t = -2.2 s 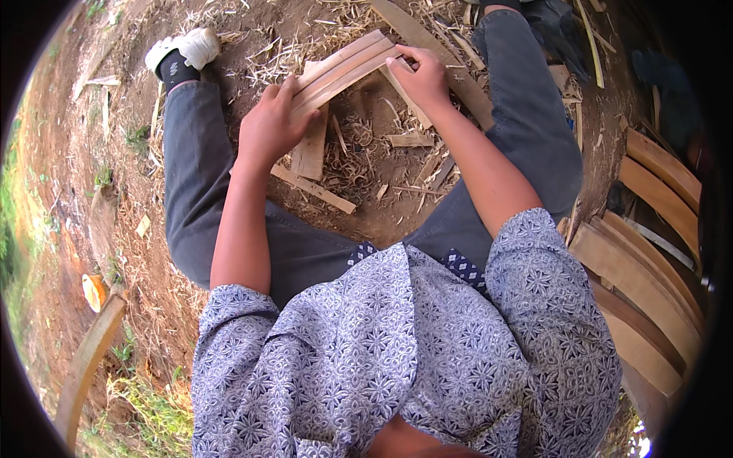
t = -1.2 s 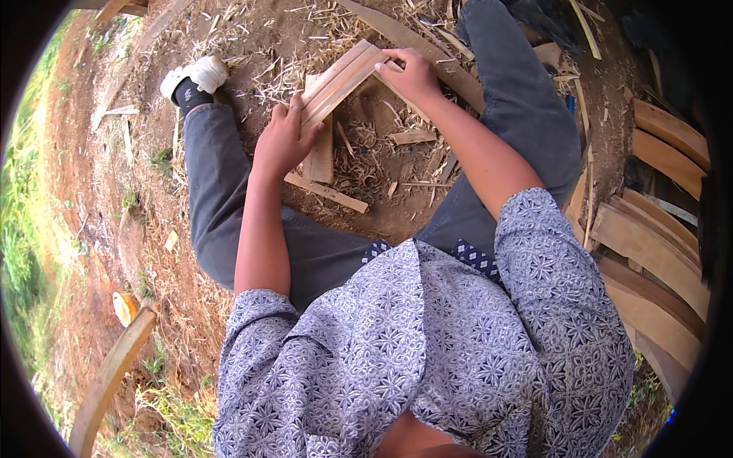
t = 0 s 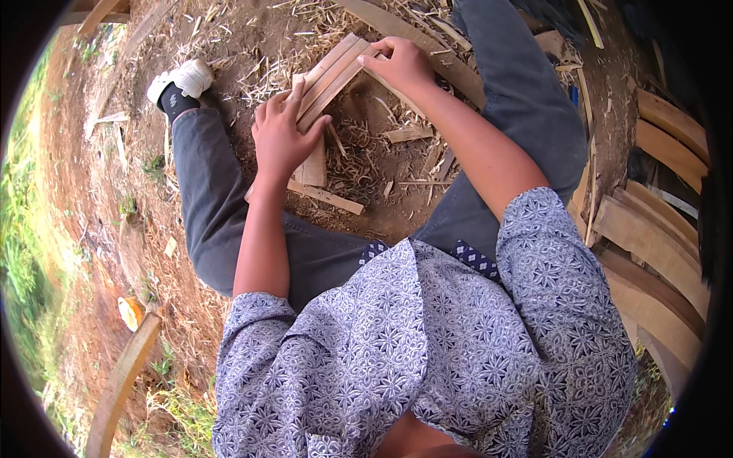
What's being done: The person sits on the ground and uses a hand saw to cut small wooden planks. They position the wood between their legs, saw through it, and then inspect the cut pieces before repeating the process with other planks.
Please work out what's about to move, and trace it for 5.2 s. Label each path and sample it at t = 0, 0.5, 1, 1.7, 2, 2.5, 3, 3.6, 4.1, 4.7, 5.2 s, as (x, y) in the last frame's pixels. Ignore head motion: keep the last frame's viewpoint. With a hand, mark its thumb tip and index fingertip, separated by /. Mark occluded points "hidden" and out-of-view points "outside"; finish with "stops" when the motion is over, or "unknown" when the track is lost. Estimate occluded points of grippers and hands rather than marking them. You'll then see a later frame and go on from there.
L-shaped wooden slat assembly: (330, 78) (334, 61) (338, 65) (337, 66) (339, 64) (342, 58) (335, 66) (329, 77) (330, 76) (328, 80) (314, 94)
left hand: (327, 115)/(302, 79) (343, 95)/(350, 61) (333, 90)/(349, 57) (339, 85)/(342, 65) (341, 83)/(342, 64) (349, 75)/(349, 61) (354, 74)/(352, 58) (309, 126)/(300, 76) (294, 136)/(297, 92) (305, 129)/(296, 91) (370, 56)/(361, 33)
right hand: (363, 63)/(375, 54) (352, 61)/(365, 53) outside (537, 3)/(538, 4) outside outside (363, 47)/(365, 42) (369, 43)/(372, 43) (364, 45)/(370, 43) stops

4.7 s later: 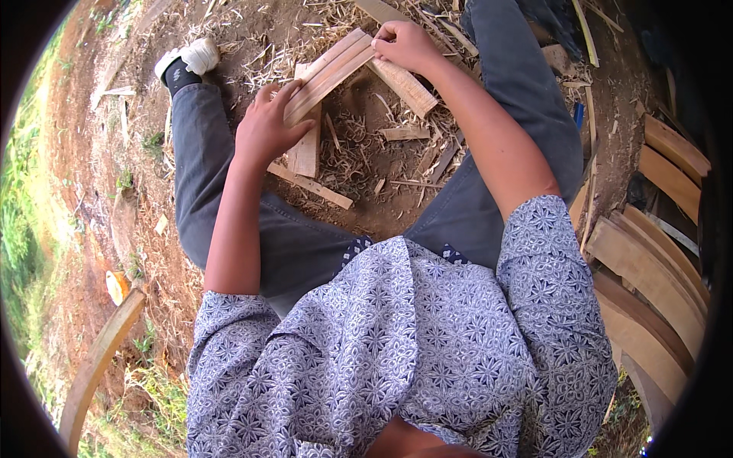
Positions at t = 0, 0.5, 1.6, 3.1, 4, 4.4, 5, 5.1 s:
L-shaped wooden slat assembly: (332, 71) (317, 84) (309, 77) (319, 79) (317, 81) (314, 79) (340, 67) (331, 73)
wooden-handled claw hammer: hidden hidden hidden (501, 90) (413, 75) (418, 57) (439, 101) (437, 105)
left hand: (303, 118)/(299, 79) (377, 51)/(370, 28) (367, 44)/(361, 38) (379, 44)/(365, 21) (380, 45)/(365, 21) (377, 47)/(360, 24) (324, 101)/(313, 48) (297, 130)/(290, 74)
right hand: (375, 43)/(377, 44) (374, 44)/(380, 43) (450, 12)/(442, 6) (488, 100)/(505, 60) (402, 68)/(409, 34) (399, 61)/(413, 27) (422, 93)/(429, 63) (422, 98)/(430, 68)

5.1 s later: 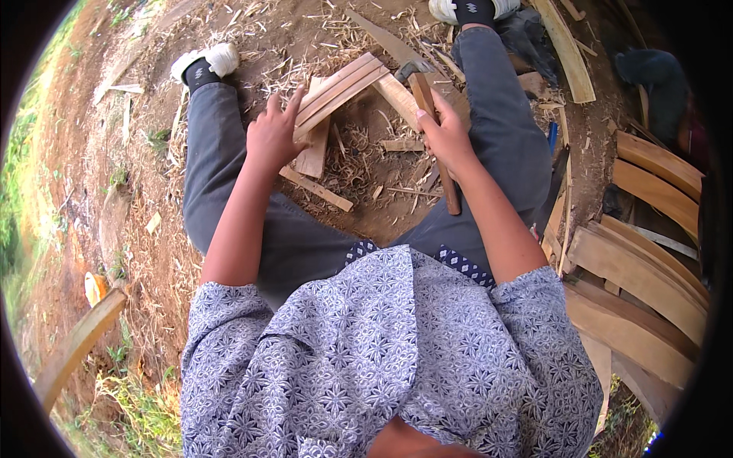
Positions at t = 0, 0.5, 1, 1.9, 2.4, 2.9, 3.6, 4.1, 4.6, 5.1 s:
wooden-handled claw hammer: (431, 119) (424, 83) (427, 86) (417, 100) (414, 104) (415, 92) (426, 107) (435, 109) stops
left hand: (304, 137)/(306, 85) (303, 132)/(296, 104) (309, 132)/(309, 101) (312, 142)/(312, 111) (311, 140)/(312, 110) (312, 136)/(315, 108) (316, 135)/(306, 103) (315, 126)/(297, 96) (315, 126)/(295, 96) (304, 115)/(297, 107)
right hand: (419, 112)/(426, 88) (410, 80)/(421, 55) (411, 72)/(420, 43) (403, 90)/(408, 63) (399, 93)/(403, 67) (401, 86)/(405, 61) (408, 99)/(415, 94) (411, 107)/(428, 109) stops

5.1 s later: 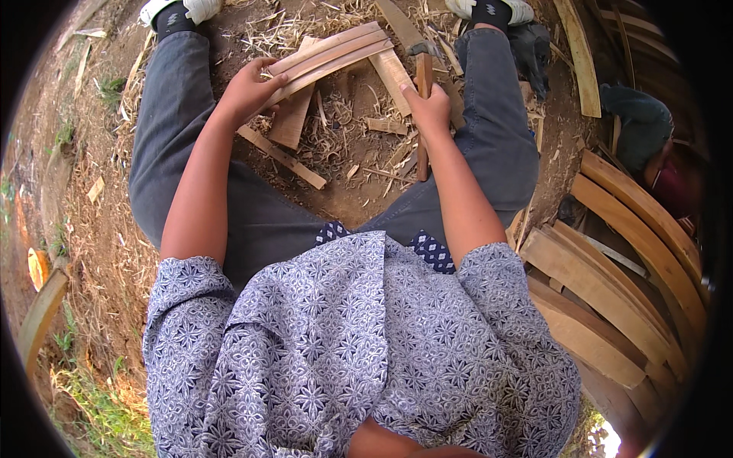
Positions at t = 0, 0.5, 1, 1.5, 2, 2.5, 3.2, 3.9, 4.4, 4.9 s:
wooden-handled claw hammer: (424, 96) (425, 93) (426, 80) (444, 62) (477, 39) (453, 66) (441, 65) (432, 53) (473, 49) (432, 63)
left hand: (288, 76)/(278, 65) (287, 78)/(279, 68) (287, 79)/(279, 67) (287, 78)/(280, 70) (286, 80)/(277, 69) (289, 79)/(281, 69) (291, 76)/(280, 67) (293, 76)/(283, 78) stops
right hand: (402, 87)/(415, 91) (412, 77)/(417, 89) (421, 60)/(419, 75) (440, 47)/(435, 56) (462, 33)/(456, 29) (433, 55)/(440, 52) (417, 64)/(426, 53) (410, 48)/(421, 37) (452, 34)/(449, 37) (420, 49)/(430, 49)

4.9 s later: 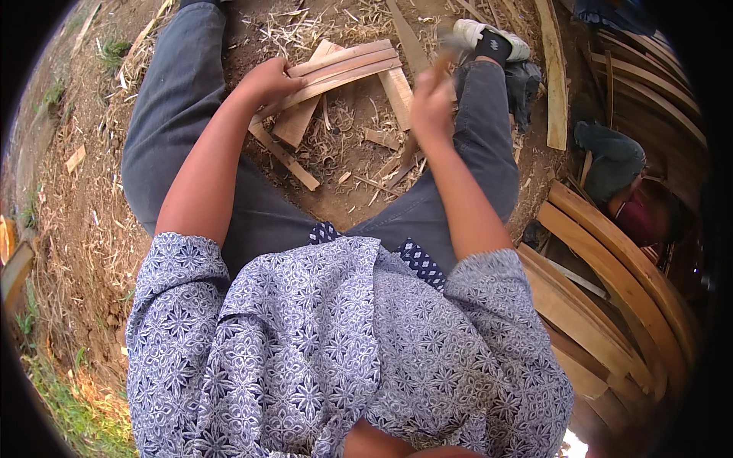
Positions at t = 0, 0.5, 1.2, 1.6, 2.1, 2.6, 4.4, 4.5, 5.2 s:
L-shaped wooden slat assembly: (341, 68) (343, 67) (461, 55) (549, 100) (511, 185) (504, 366) (384, 268) (384, 274) (260, 241)
wooden-handled claw hammer: (433, 86) (438, 119) hidden hidden (468, 113) stops
left hand: (303, 86)/(286, 77) (308, 92)/(283, 72) (388, 144)/(371, 50) (445, 381)/(497, 417) (527, 255)/(521, 221) (563, 377)/(557, 347) (403, 235)/(394, 217) (406, 239)/(398, 220) (306, 242)/(276, 192)
right hand: (426, 72)/(433, 73) (432, 108)/(443, 105) (457, 110)/(471, 114) (497, 188)/(497, 181) (416, 237)/(452, 206) (551, 327)/(546, 302) (438, 196)/(399, 179) (447, 201)/(408, 187) (309, 218)/(289, 188)

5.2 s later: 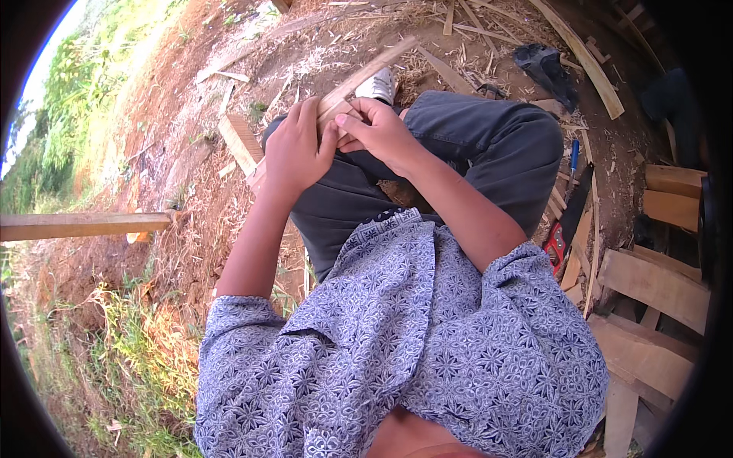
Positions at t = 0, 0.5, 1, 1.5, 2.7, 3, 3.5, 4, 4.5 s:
L-shaped wooden slat assembly: (315, 129) (320, 154) (317, 151) (321, 149) (301, 151) stops
red-handled hand saw: (569, 220) (569, 220) (569, 220) (570, 228) (385, 94) (364, 115) (352, 123) (350, 125) (357, 131)
left hand: (334, 124)/(318, 99) (354, 155)/(330, 127) (354, 151)/(327, 128) (354, 151)/(327, 127) (342, 140)/(312, 127) (344, 138)/(310, 129) (339, 136)/(305, 132) stops
right hand: (338, 117)/(336, 116) (353, 141)/(349, 138) (581, 215)/(577, 217) (543, 263)/(558, 273) (422, 132)/(420, 141) (398, 157)/(403, 161) (388, 166)/(396, 169) (389, 166)/(399, 169) (397, 172)/(408, 176)

